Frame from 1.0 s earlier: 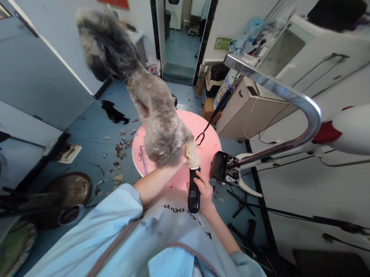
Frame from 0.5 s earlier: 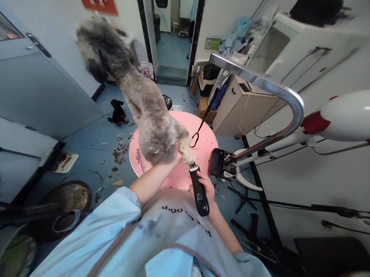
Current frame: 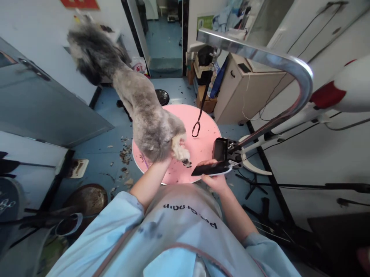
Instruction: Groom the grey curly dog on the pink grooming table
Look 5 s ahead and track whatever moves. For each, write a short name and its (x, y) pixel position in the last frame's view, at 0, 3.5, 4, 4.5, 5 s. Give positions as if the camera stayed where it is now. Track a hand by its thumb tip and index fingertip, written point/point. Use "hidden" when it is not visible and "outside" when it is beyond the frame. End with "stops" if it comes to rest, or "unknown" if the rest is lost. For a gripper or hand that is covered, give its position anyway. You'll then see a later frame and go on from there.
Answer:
black and white electric clipper: (212, 168) (100, 126) (94, 113) (105, 85) (105, 72)
grey curly dog: hidden (117, 66) (117, 66) (113, 66) (106, 50)
right hand: (200, 172)/(203, 164) (99, 121)/(104, 126) (97, 107)/(101, 114) (109, 81)/(111, 89) (109, 67)/(113, 77)

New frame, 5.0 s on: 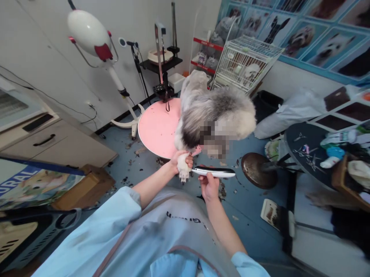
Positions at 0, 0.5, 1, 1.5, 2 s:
black and white electric clipper: (214, 172) (214, 175) (204, 181) (214, 189) (220, 175)
grey curly dog: (207, 114) (206, 119) (207, 117) (215, 110) (211, 110)
left hand: (189, 152)/(188, 155) (191, 154)/(190, 159) (198, 156)/(199, 160) (199, 154)/(199, 159) (192, 152)/(191, 156)
right hand: (206, 172)/(206, 166) (201, 177)/(205, 170) (195, 183)/(200, 175) (203, 192)/(209, 184) (212, 178)/(215, 171)

